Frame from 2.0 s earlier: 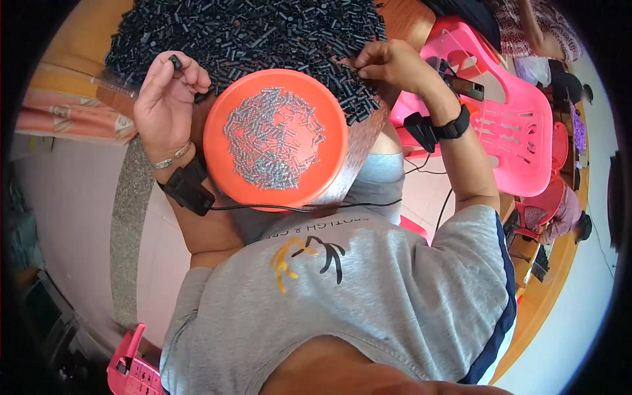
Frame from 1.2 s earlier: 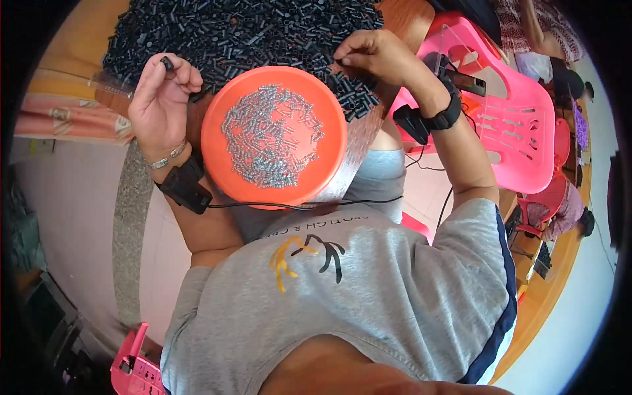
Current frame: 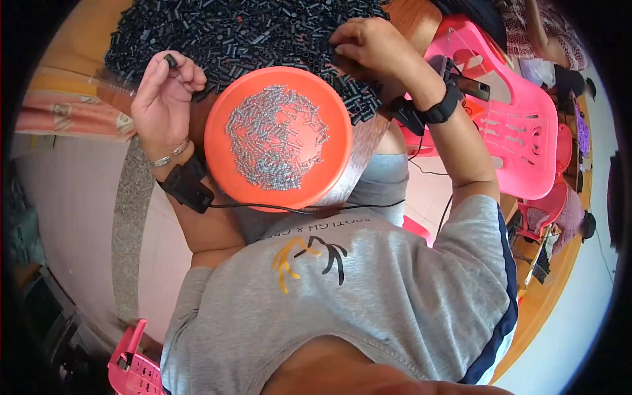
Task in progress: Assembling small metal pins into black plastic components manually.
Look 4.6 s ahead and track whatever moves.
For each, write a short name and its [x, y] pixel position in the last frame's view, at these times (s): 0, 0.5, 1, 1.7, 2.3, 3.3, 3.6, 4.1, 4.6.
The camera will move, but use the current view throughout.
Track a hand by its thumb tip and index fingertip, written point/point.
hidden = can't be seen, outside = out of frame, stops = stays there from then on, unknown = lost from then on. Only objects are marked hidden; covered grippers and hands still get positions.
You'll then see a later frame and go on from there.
small black plastic housing: [171, 60] [154, 69] [229, 128] [250, 133] [342, 112] [342, 132] [340, 138] [336, 138] [334, 157]
small black plastic insert: hidden [335, 38] [357, 69] [370, 98] [352, 88] [343, 117] [340, 122] [335, 122] [336, 138]
left hand: [159, 64]/[177, 60] [140, 78]/[166, 67] [225, 133]/[233, 128] [255, 139]/[251, 132] [334, 108]/[346, 114] [336, 131]/[345, 133] [335, 134]/[338, 142] [330, 137]/[338, 144] [321, 150]/[337, 152]
right hand: [342, 47]/[337, 39] [339, 40]/[337, 37] [358, 74]/[349, 63] [377, 98]/[367, 87] [361, 88]/[344, 76] [352, 114]/[336, 105] [348, 121]/[334, 112] [345, 120]/[329, 110] [346, 134]/[330, 124]

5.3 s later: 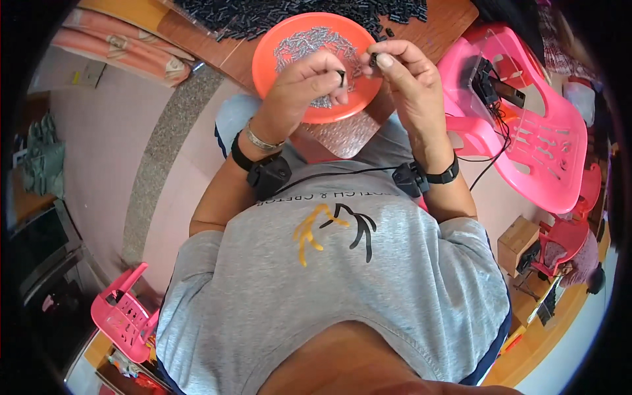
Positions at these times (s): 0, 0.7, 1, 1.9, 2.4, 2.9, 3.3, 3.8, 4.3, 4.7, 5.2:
small black plastic housing: [342, 77] [286, 57] [297, 62] [341, 76] [343, 73] [344, 73] [346, 76] [341, 75] [335, 70] [337, 74] [340, 79]
left hand: [332, 72]/[343, 81] [276, 55]/[287, 63] [288, 60]/[298, 67] [335, 79]/[336, 87] [336, 76]/[339, 84] [339, 74]/[341, 84] [342, 78]/[342, 87] [336, 75]/[340, 87] [328, 68]/[335, 81] [327, 75]/[335, 80] [333, 78]/[338, 87]
right hand: [382, 58]/[371, 49] [346, 68]/[345, 62] [342, 68]/[342, 65] [346, 79]/[349, 75] [353, 77]/[350, 71] [350, 77]/[353, 73] [352, 76]/[350, 71] [351, 79]/[348, 72] [348, 75]/[348, 72] [360, 65]/[358, 60] [348, 73]/[344, 68]

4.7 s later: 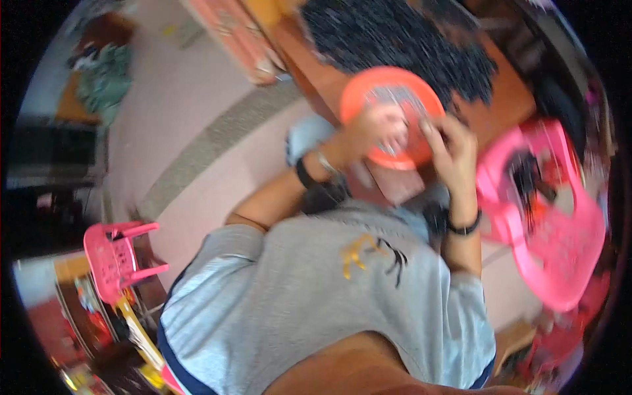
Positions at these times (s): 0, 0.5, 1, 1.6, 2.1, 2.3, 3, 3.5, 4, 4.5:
right hand: [427, 128]/[426, 123] [416, 131]/[414, 126] [416, 135]/[408, 121] [422, 125]/[415, 116] [423, 127]/[417, 119] [423, 128]/[417, 119] [419, 128]/[413, 120] [415, 127]/[410, 119] stops

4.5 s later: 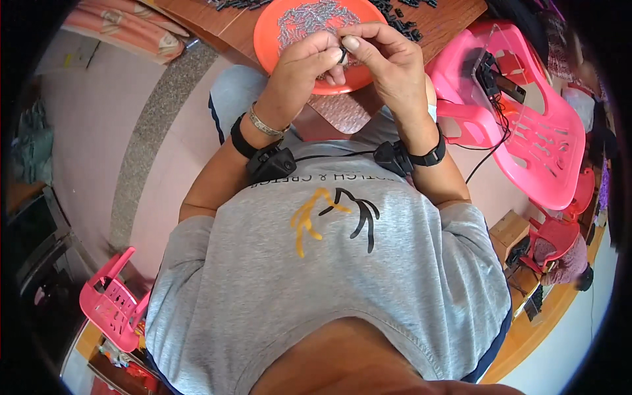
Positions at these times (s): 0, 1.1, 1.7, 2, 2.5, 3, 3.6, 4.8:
small black plastic housing: [342, 55] [338, 53] [336, 49] [335, 51] [335, 50] [337, 47] [350, 41] [403, 23]
small black plastic insert: [342, 43] [340, 43] [339, 45] [337, 48] [338, 46] [339, 43] [353, 37] [406, 21]
left hand: [335, 51]/[344, 60] [332, 48]/[340, 60] [326, 44]/[342, 54] [326, 46]/[341, 54] [324, 44]/[338, 55] [327, 43]/[344, 50] [337, 34]/[358, 42] [390, 9]/[408, 24]
right hand: [350, 40]/[342, 32] [346, 43]/[338, 36] [329, 64]/[333, 33] [326, 66]/[331, 38] [327, 65]/[332, 35] [331, 64]/[331, 30] [349, 56]/[350, 25] [402, 37]/[417, 16]

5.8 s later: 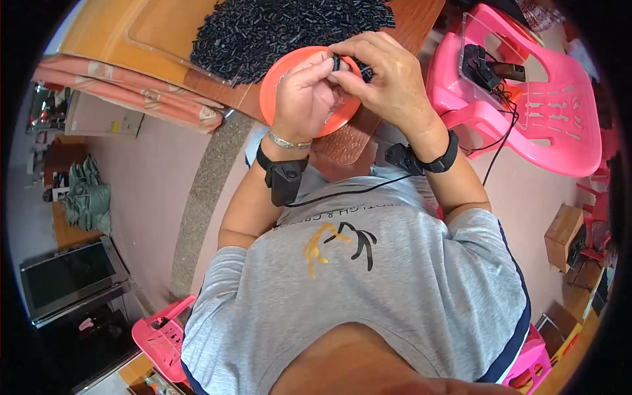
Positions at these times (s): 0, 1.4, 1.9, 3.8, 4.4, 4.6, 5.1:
small black plastic housing: [336, 63] [326, 74] hidden hidden hidden hidden hidden
small black plastic insert: [338, 60] [327, 70] hidden hidden hidden hidden hidden
small black plastic component: hidden hidden hidden [341, 53] [310, 65] [299, 70] [312, 73]
left hand: [324, 58]/[341, 61] [313, 74]/[330, 71] [261, 89]/[275, 88] [335, 54]/[344, 65] [299, 66]/[317, 71] [289, 72]/[306, 77] [303, 74]/[318, 79]
right hand: [340, 71]/[341, 52] [329, 81]/[330, 61] outside [349, 58]/[342, 50] [317, 63]/[312, 60] [305, 67]/[300, 64] [321, 71]/[313, 65]

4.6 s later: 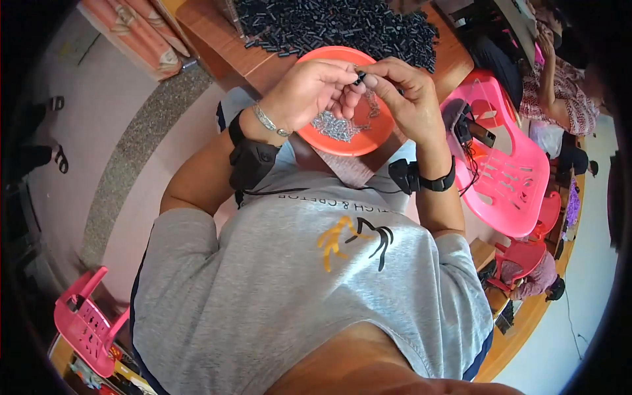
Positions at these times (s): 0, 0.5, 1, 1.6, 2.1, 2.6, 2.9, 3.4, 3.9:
small black plastic component: [359, 78] [373, 91] [397, 108] hidden hidden hidden hidden [348, 86] [323, 85]
left hand: [350, 74]/[362, 89] [364, 86]/[374, 99] [390, 103]/[393, 118] [388, 100]/[389, 106] [390, 108]/[395, 100] [377, 111]/[383, 103] [372, 110]/[376, 104] [344, 87]/[348, 87] [315, 80]/[325, 85]
right hand: [369, 80]/[363, 72] [384, 95]/[378, 83] [403, 114]/[403, 101] [398, 111]/[402, 103] [396, 112]/[397, 104] [382, 115]/[378, 108] [378, 115]/[375, 112] [410, 76]/[408, 73] [350, 94]/[349, 84]

